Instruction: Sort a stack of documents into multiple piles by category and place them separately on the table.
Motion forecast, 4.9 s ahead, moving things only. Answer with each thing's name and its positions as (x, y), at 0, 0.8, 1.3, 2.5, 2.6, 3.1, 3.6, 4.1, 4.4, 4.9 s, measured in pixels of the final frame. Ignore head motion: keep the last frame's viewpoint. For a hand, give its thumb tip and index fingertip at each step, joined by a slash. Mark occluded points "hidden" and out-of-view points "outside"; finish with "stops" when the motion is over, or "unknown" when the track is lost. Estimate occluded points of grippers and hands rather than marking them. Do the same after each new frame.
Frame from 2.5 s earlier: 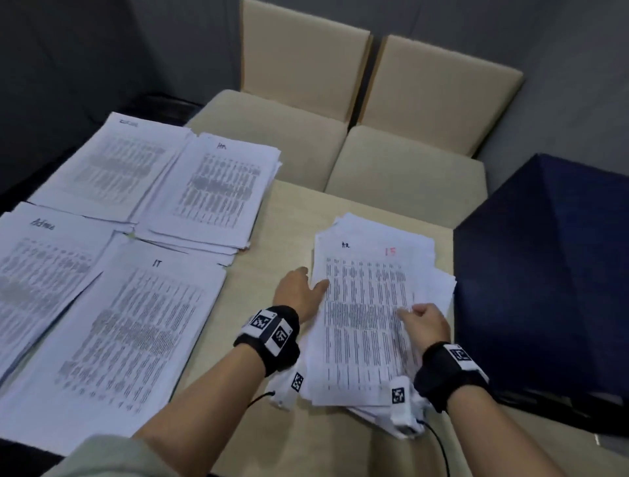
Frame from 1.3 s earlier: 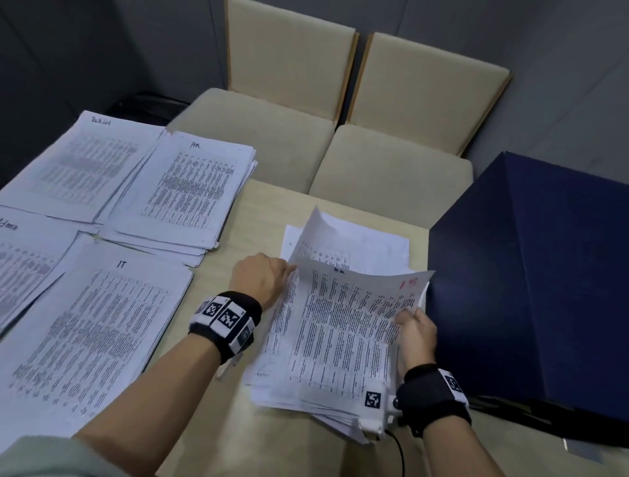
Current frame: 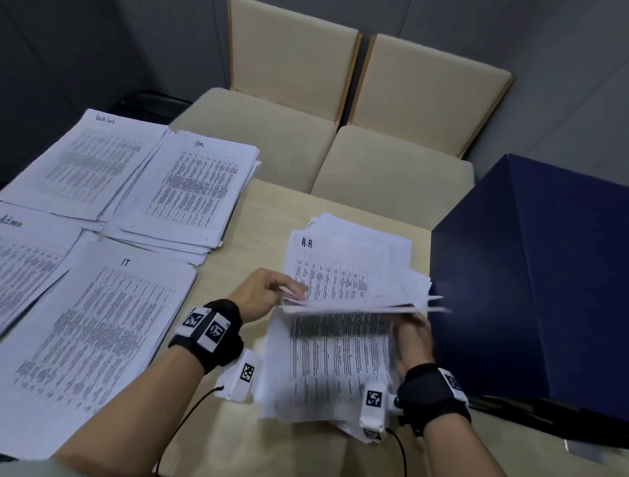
batch of printed sheets marked HR with a red 15: (339, 344) (340, 324) (343, 340) (346, 316) (349, 313) (341, 332) (350, 332) (345, 332) (369, 306) (408, 187)
left hand: (280, 301)/(300, 300) (284, 275)/(289, 277) (282, 299)/(292, 289) (277, 276)/(268, 278) (278, 283)/(273, 288) (278, 296)/(297, 296) (279, 280)/(280, 288) (281, 292)/(295, 288) (295, 293)/(322, 282) (324, 218)/(313, 198)
right hand: (384, 311)/(385, 302) (382, 293)/(381, 289) (391, 305)/(390, 298) (391, 311)/(391, 298) (394, 315)/(392, 303) (387, 313)/(386, 301) (400, 318)/(399, 307) (394, 314)/(395, 304) (414, 306)/(419, 300) (439, 246)/(467, 225)

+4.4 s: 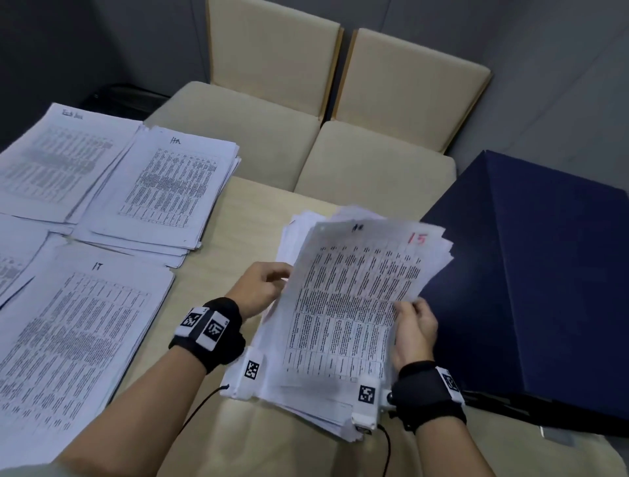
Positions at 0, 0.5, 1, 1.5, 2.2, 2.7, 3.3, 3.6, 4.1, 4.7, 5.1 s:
batch of printed sheets marked HR with a red 15: (352, 305) (387, 185) (297, 201) (176, 179) (158, 188) stops
batch of printed sheets marked Admin: (331, 325) (331, 325) (331, 325) (331, 325) (325, 313) (335, 364) (332, 338) (328, 352) (331, 331) (325, 317) (340, 303)
left hand: (276, 294)/(303, 282) (301, 218)/(289, 198) (230, 218)/(237, 227) (117, 176)/(117, 182) (209, 198)/(210, 200) (291, 301)/(267, 288) (260, 310)/(276, 301) (288, 289)/(274, 281) (272, 297)/(261, 298) (269, 286)/(260, 279) (253, 268)/(249, 270)
right hand: (396, 303)/(401, 297) (418, 244)/(444, 223) (357, 296)/(368, 286) (341, 314)/(375, 317) (358, 302)/(361, 297) (383, 347)/(383, 346) (373, 315)/(367, 316) (382, 329)/(394, 320) (373, 326)/(374, 317) (370, 313)/(374, 308) (387, 313)/(392, 304)

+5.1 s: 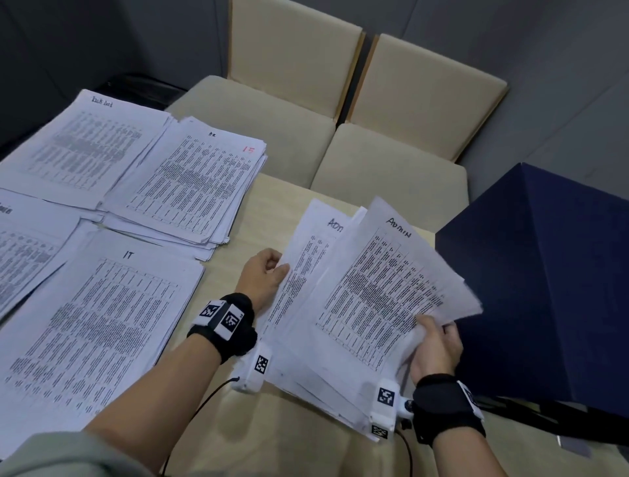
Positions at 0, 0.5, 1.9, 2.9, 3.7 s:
batch of printed sheets marked Admin: (369, 305) (356, 313) (357, 344) (362, 337) (370, 346)
left hand: (287, 266)/(283, 268) (282, 280)/(298, 268) (298, 289)/(290, 281) (301, 289)/(295, 288) (308, 291)/(315, 298)
right hand: (417, 317)/(423, 309) (395, 324)/(399, 314) (409, 341)/(406, 335) (407, 335)/(418, 335) (414, 356)/(426, 357)

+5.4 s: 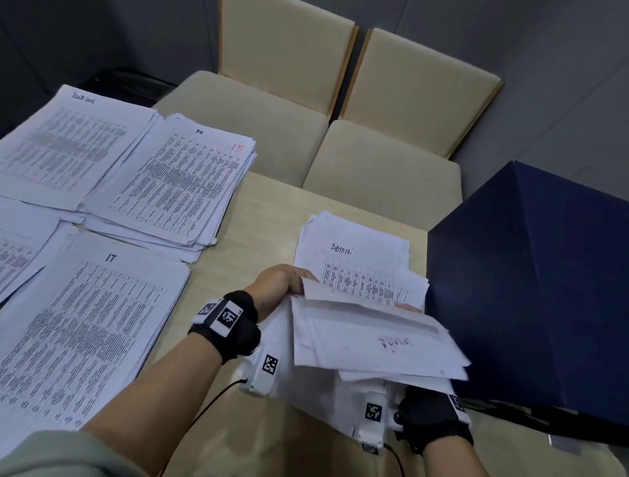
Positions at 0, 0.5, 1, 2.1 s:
batch of printed sheets marked Admin: (354, 344) (367, 353) (350, 328) (336, 324)
left hand: (296, 295)/(316, 294) (304, 283)/(307, 281) (304, 281)/(303, 271) (302, 272)/(292, 274)

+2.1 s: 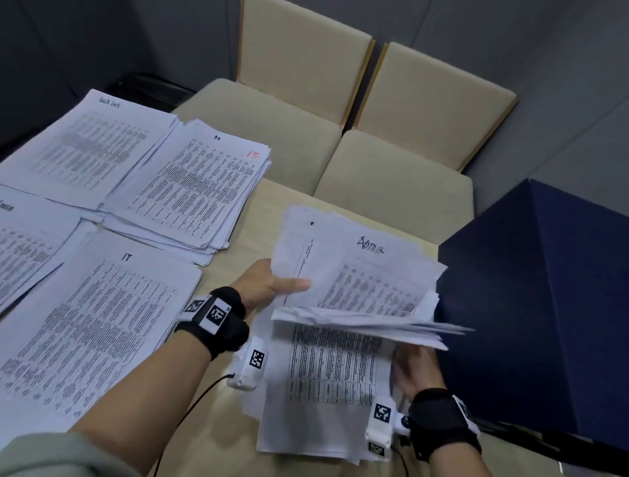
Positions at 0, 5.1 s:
batch of printed sheets marked Admin: (344, 334) (360, 348)
left hand: (312, 280)/(303, 282) (311, 313)/(320, 309)
right hand: (394, 335)/(396, 325) (411, 352)/(416, 338)

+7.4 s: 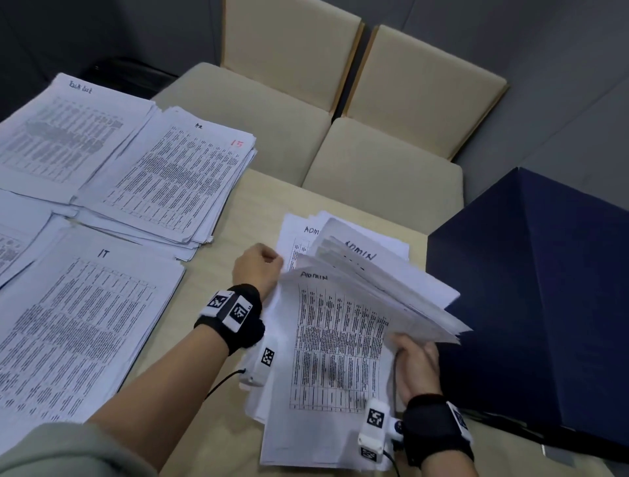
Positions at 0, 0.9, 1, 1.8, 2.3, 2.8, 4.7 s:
batch of printed sheets marked Admin: (344, 344) (338, 354) (340, 353) (442, 180) (402, 247) (402, 247) outside
left hand: (283, 257)/(280, 261) (265, 268)/(275, 264) (262, 278)/(268, 269) (343, 190)/(327, 183) (373, 214)/(356, 187) (367, 242)/(355, 249) unknown
right hand: (387, 335)/(400, 328) (394, 330)/(399, 326) (391, 325)/(399, 320) (538, 229)/(545, 208) (440, 257)/(456, 250) (407, 273)/(418, 268) unknown

